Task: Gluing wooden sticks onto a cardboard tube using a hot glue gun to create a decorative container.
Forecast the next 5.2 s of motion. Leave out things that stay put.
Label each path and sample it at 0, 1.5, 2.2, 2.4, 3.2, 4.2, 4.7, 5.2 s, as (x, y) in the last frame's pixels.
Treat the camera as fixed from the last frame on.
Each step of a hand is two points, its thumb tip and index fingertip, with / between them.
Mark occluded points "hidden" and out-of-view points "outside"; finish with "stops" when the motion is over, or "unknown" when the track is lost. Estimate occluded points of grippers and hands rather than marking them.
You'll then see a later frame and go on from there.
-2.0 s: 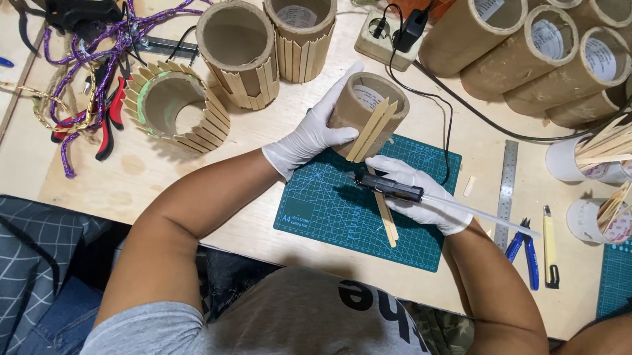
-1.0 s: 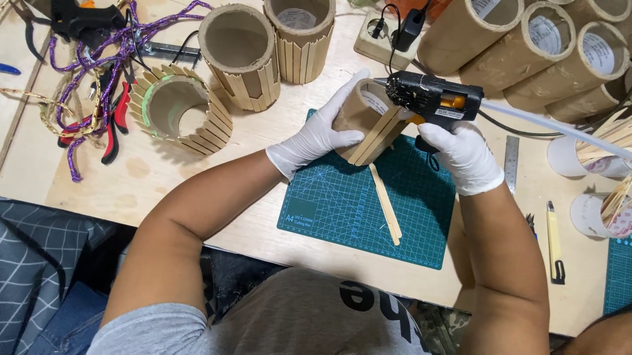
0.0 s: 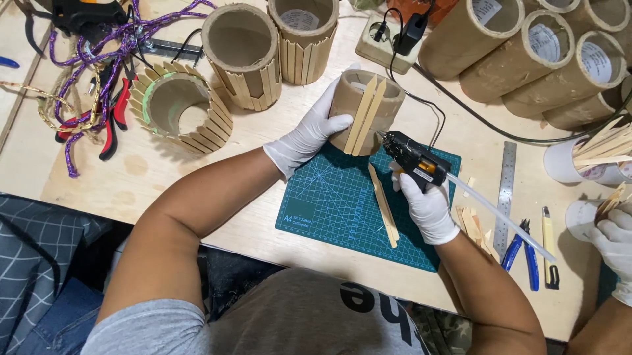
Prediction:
black hot glue gun: (417, 160) (413, 161) (412, 162) (411, 162) (401, 163) (529, 16) stops
pointed wooden stick: (383, 204) (383, 204) (383, 204) (383, 204) (383, 204) (383, 204) (404, 164) (383, 126)
right hand: (397, 173)/(394, 164) (395, 171)/(389, 174) (394, 171)/(388, 177) (394, 171)/(389, 177) (394, 176)/(402, 168) (374, 183)/(379, 167) (405, 145)/(414, 116) (387, 100)/(399, 74)

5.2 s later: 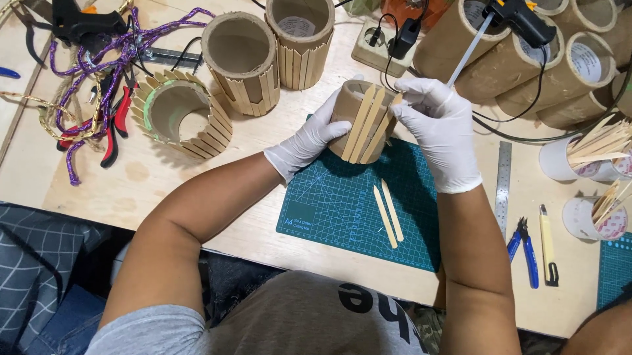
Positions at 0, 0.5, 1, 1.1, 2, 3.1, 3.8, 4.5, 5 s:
left hand: (361, 126)/(362, 80) (362, 125)/(365, 79) (360, 126)/(362, 81) (361, 126)/(365, 81) (360, 124)/(360, 80) (361, 126)/(362, 81) (346, 121)/(360, 86) (362, 126)/(359, 79) (362, 125)/(361, 75)
right hand: (384, 103)/(396, 78) (382, 109)/(394, 82) (377, 106)/(388, 81) (376, 106)/(387, 81) (376, 105)/(388, 82) (372, 106)/(384, 83) (489, 63)/(487, 49) (371, 139)/(381, 123) (370, 140)/(379, 121)

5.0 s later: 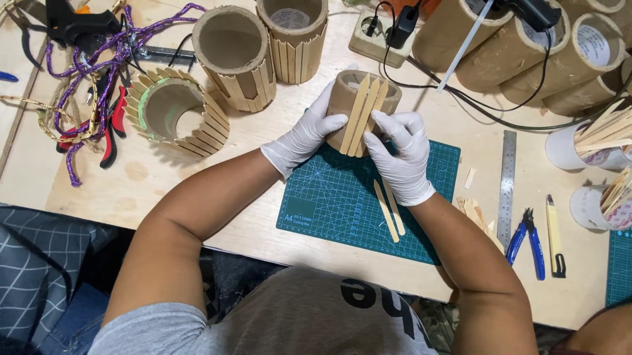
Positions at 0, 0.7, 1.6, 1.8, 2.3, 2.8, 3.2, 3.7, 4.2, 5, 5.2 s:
black hot glue gun: (528, 9) (528, 9) (528, 9) outside (522, 46) (428, 151) (418, 152) stops
left hand: (359, 117)/(356, 66) (358, 119)/(357, 67) (345, 117)/(358, 69) (347, 116)/(361, 75) (345, 109)/(363, 74) (349, 113)/(355, 64) stops
right hand: (368, 132)/(377, 113) (367, 131)/(374, 111) (508, 34)/(515, 5) (516, 9)/outside (480, 91)/(486, 85) (405, 162)/(403, 159) (400, 169)/(396, 155) (398, 164)/(395, 159) (398, 164)/(395, 157) (395, 166)/(393, 163) (395, 167)/(392, 164)

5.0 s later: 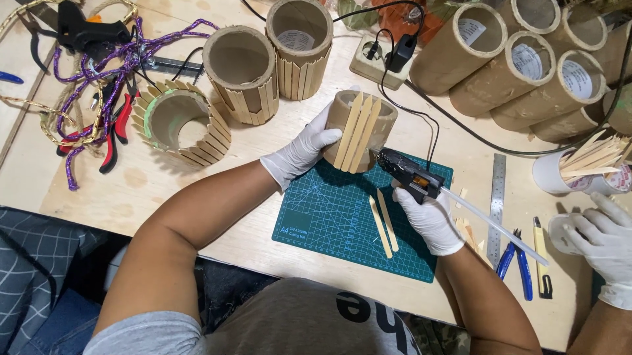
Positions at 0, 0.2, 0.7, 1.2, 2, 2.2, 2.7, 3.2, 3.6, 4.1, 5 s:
black hot glue gun: (411, 175) (410, 175) (412, 175) (405, 175) (516, 33) stops
pointed wooden stick: (388, 220) (388, 220) (388, 220) (388, 220) (388, 220) (388, 220) (387, 201) (390, 144) (379, 139) stops
right hand: (391, 185)/(389, 181) (391, 186)/(388, 183) (393, 186)/(391, 183) (398, 189)/(402, 177) (522, 46)/(563, 13) (431, 165)/(428, 160) (385, 205)/(380, 192) (398, 128)/(413, 100) (385, 119)/(401, 92) (381, 116)/(393, 91) (376, 118)/(389, 92)

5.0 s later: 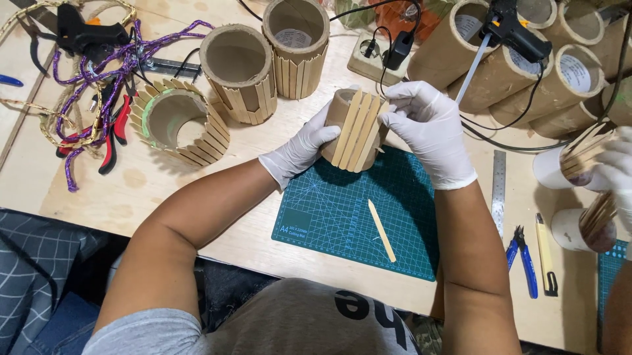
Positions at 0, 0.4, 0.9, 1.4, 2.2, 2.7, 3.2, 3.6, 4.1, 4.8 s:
black hot glue gun: (513, 32) (513, 32) (513, 32) (513, 32) (513, 32) (513, 32) (513, 32) (508, 25) (445, 156) (408, 176)
pointed wooden stick: (363, 133) (363, 133) (360, 132) (359, 131) (360, 130) (360, 130) (364, 133) (360, 128) (359, 130) (350, 134)
left hand: (346, 129)/(356, 88) (346, 130)/(356, 86) (342, 128)/(354, 88) (340, 129)/(349, 93) (340, 125)/(347, 92) (339, 126)/(347, 91) (340, 128)/(357, 97) (342, 122)/(363, 101) (339, 110)/(353, 92) (331, 108)/(350, 99)
right hand: (372, 114)/(384, 88) (371, 115)/(382, 89) (375, 115)/(388, 80) (365, 153)/(369, 137) (363, 151)/(371, 130) (363, 151)/(371, 130) (522, 54)/(536, 17) (514, 34)/(533, 5) (406, 167)/(408, 168) (387, 186)/(383, 179)

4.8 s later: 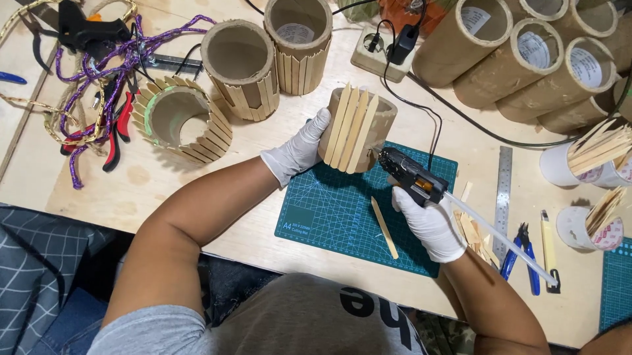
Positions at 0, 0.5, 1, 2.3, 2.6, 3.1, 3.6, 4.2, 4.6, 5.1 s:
black hot glue gun: (413, 176) (410, 175) (409, 174) (408, 174) (404, 176) (515, 23) stops
pointed wooden stick: (384, 228) (384, 228) (384, 228) (384, 228) (384, 228) (384, 228) (384, 228) (395, 199) (384, 137) (374, 140)
left hand: (334, 105)/(354, 96) (334, 108)/(351, 102) (335, 106)/(351, 106) (334, 107)/(350, 100) (335, 106)/(349, 95) (322, 101)/(356, 97) (328, 97)/(350, 94) (332, 101)/(352, 104) (329, 98)/(357, 106) (333, 105)/(356, 110)
right hand: (391, 185)/(387, 178) (389, 185)/(384, 178) (389, 183)/(386, 181) (386, 184)/(386, 189) (395, 187)/(404, 178) (511, 54)/(534, 17) (430, 141)/(436, 130) (390, 194)/(385, 171) (387, 126)/(406, 89) (377, 125)/(392, 92)

